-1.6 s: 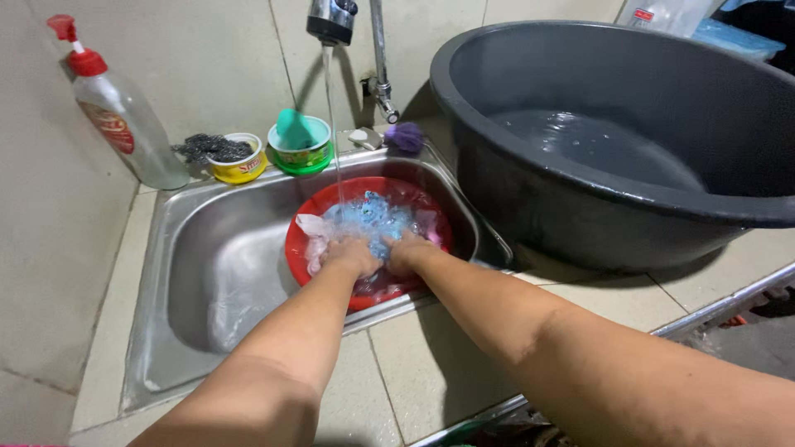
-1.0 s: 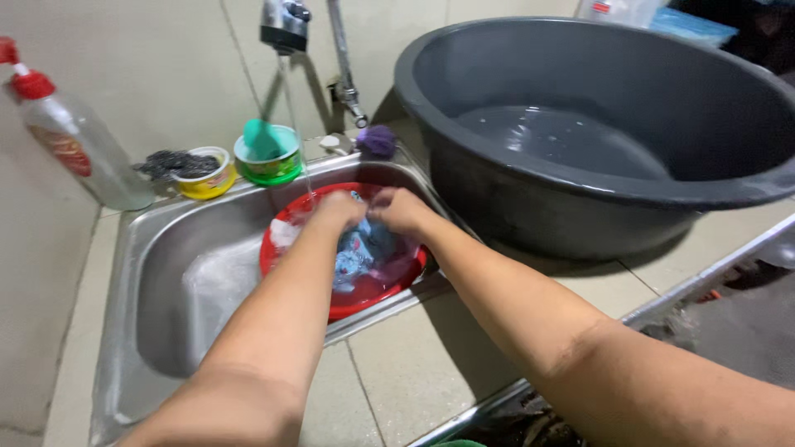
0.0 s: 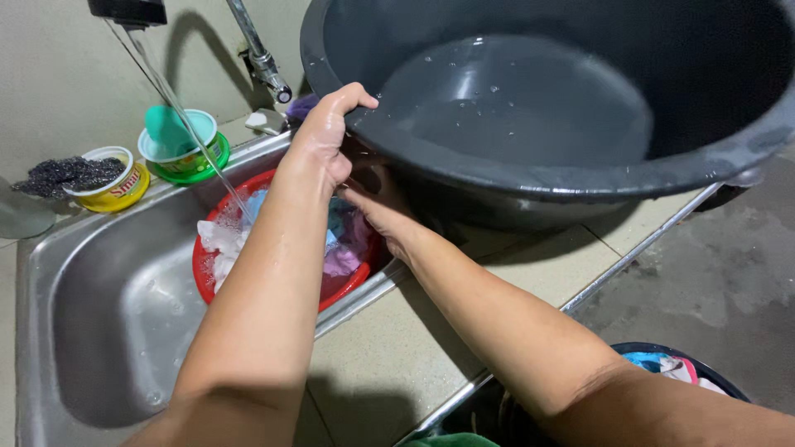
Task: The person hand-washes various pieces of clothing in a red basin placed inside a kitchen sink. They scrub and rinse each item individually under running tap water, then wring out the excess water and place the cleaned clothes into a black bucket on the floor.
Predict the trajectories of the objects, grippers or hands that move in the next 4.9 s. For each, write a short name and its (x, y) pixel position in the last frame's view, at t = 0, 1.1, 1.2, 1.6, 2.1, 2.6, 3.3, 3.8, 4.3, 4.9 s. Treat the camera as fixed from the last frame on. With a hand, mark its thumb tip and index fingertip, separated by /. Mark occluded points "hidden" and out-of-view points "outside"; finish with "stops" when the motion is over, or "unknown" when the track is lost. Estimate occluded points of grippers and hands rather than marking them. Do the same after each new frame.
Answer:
large dark gray plastic tub: (540, 106) (520, 112) stops
small pink garment: (347, 248) (347, 248) (336, 232) (337, 246) (322, 242) (282, 288) (282, 261) (332, 261) (207, 209) (243, 184)
plain turquoise garment: hidden hidden hidden hidden (287, 270) (229, 387) stops
light blue patterned garment: (333, 221) (250, 266) (241, 266) (181, 296) outside stops
white garment: (221, 246) (221, 246) (212, 249) (240, 271) (243, 285) (208, 311) (181, 345) (117, 380) outside outside
left hand: (371, 99)/(382, 103) (288, 212)/(239, 187) (284, 254)/(243, 223) (290, 271)/(253, 247) (266, 246)/(246, 249) (233, 212)/(229, 239) (251, 231)/(243, 219) (287, 285)/(277, 259) (261, 195)/(275, 201) (246, 208)/(233, 217)
right hand: (339, 191)/(345, 174) (320, 282)/(305, 241) (322, 276)/(312, 245) (325, 274)/(313, 248) (326, 267)/(320, 231) (270, 227)/(275, 201) (271, 203)/(268, 179) (310, 271)/(305, 243) (175, 143)/(178, 141) (226, 71)/(235, 82)

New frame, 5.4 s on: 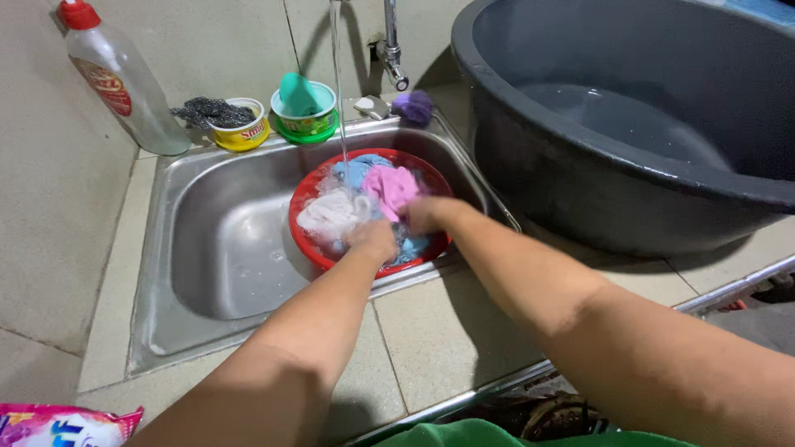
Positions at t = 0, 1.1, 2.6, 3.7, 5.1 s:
small pink garment: (391, 190) (372, 146) (387, 217) (353, 92) (386, 103)
plain turquoise garment: (407, 248) (376, 193) (376, 172) (363, 131) (380, 147)
left hand: (388, 244)/(386, 235) (377, 135)/(362, 138) (361, 144)/(368, 149) (357, 171)/(355, 161) (346, 114)/(377, 135)
right hand: (407, 225)/(404, 221) (380, 172)/(380, 154) (373, 145)/(384, 129) (371, 92)/(364, 103) (393, 100)/(390, 111)

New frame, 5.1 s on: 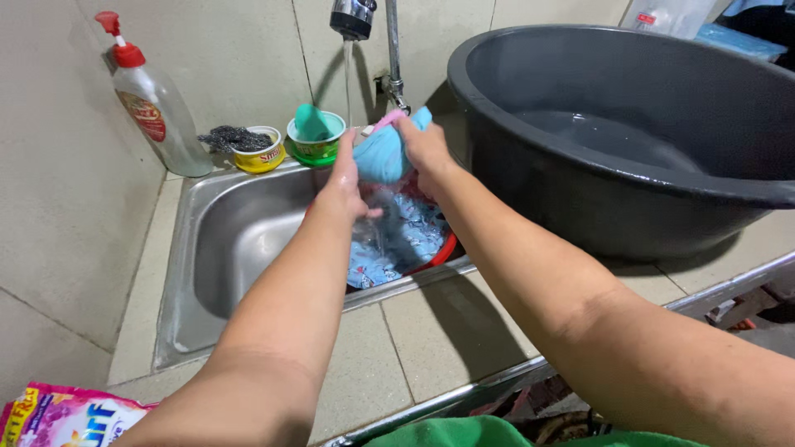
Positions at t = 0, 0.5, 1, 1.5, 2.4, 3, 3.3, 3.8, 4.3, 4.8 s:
small pink garment: (388, 120) (379, 130) (445, 163) (775, 282) hidden hidden hidden hidden hidden hidden
plain turquoise garment: (383, 153) (382, 164) (442, 198) (769, 326) outside hidden hidden hidden hidden hidden
light blue patterned garment: (397, 238) (397, 238) (397, 238) (397, 238) (397, 238) (397, 238) (393, 237) (391, 237) (405, 183) (396, 237)
left hand: (352, 131)/(379, 150) (363, 131)/(369, 141) (437, 180)/(450, 189) (761, 308)/(724, 313) (790, 428)/(772, 409) (470, 222)/(469, 210) (368, 255)/(363, 227) (377, 236)/(369, 229) (414, 159)/(423, 175) (395, 250)/(373, 217)
right hand: (393, 116)/(391, 128) (388, 131)/(380, 152) (452, 163)/(445, 181) (787, 287)/(751, 297) (792, 412)/outside (478, 220)/(484, 203) (407, 249)/(402, 229) (406, 248)/(405, 240) (373, 89)/(383, 88) (411, 227)/(400, 201)

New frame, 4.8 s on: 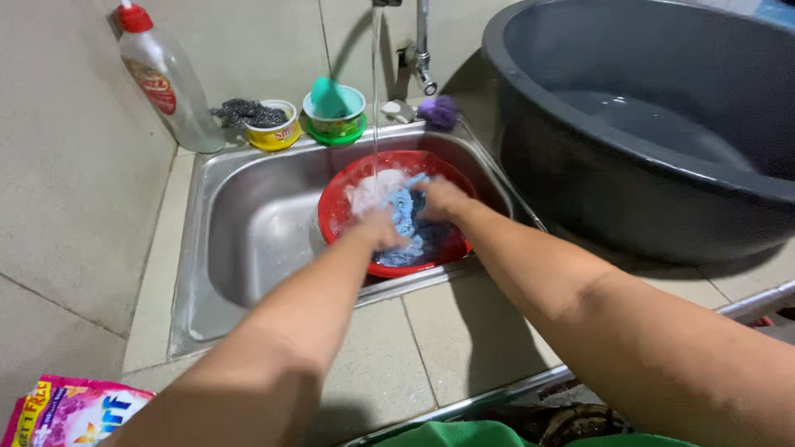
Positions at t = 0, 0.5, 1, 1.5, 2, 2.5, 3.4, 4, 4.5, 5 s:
light blue patterned garment: (407, 226) (414, 234) (403, 190) (395, 222) (413, 209) (385, 142) (394, 120) (405, 138) (419, 156) (568, 214)
left hand: (406, 239)/(384, 203) (408, 261)/(389, 224) (398, 162)/(374, 153) (401, 258)/(389, 233) (412, 241)/(368, 197) (362, 122)/(369, 117) (354, 94)/(394, 92) (383, 101)/(386, 108) (395, 109)/(414, 121) (558, 154)/(560, 168)
right hand: (423, 215)/(413, 187) (417, 242)/(422, 232) (382, 127)/(396, 127) (423, 233)/(420, 215) (404, 157)/(404, 159) (408, 179)/(425, 141) (393, 121)/(389, 72) (414, 93)/(394, 122) (429, 109)/(411, 131) (585, 163)/(548, 179)

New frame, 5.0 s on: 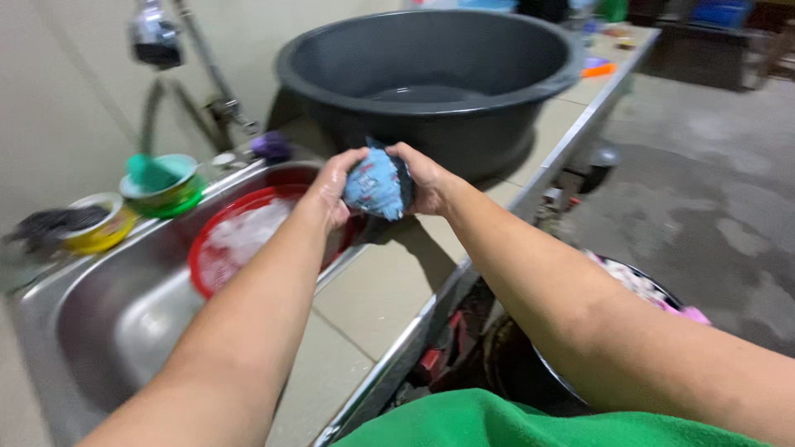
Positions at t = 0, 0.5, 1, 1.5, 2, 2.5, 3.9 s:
light blue patterned garment: (376, 184) (598, 220) (606, 303) hidden hidden hidden hidden
white garment: (246, 236) (246, 236) (246, 236) (246, 236) (245, 245) (227, 233) (208, 194)
left hand: (364, 148)/(374, 159) (603, 198)/(596, 202) (596, 324)/(575, 277) (384, 206)/(367, 198) (281, 296)/(280, 278) (260, 238)/(267, 244) (239, 200)/(228, 192)
right hand: (388, 148)/(371, 171) (612, 183)/(586, 208) (604, 282)/(615, 273) (392, 206)/(390, 191) (318, 285)/(311, 276) (218, 222)/(223, 223) (254, 175)/(253, 198)

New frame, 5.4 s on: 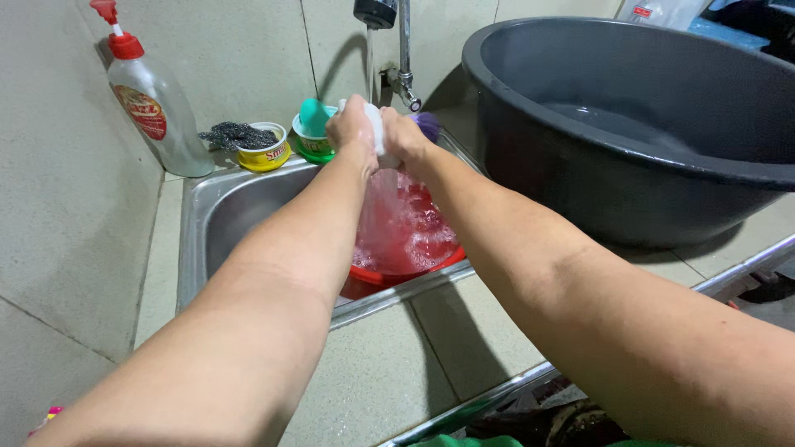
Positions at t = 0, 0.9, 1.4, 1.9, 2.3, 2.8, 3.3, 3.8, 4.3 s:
white garment: (375, 132) (380, 145) (387, 158) (392, 148) (409, 164) (537, 232) outside outside outside
left hand: (358, 100)/(367, 109) (373, 114)/(370, 130) (374, 122)/(381, 129) (372, 112)/(375, 127) (391, 127)/(403, 136) (530, 198)/(530, 216) outside (767, 428)/(710, 436) outside/(761, 408)
right hand: (384, 112)/(369, 129) (393, 104)/(395, 96) (411, 79)/(404, 85) (389, 128)/(377, 145) (412, 143)/(398, 161) (545, 211)/(532, 222) outside (784, 432)/(790, 430) (731, 403)/(721, 386)

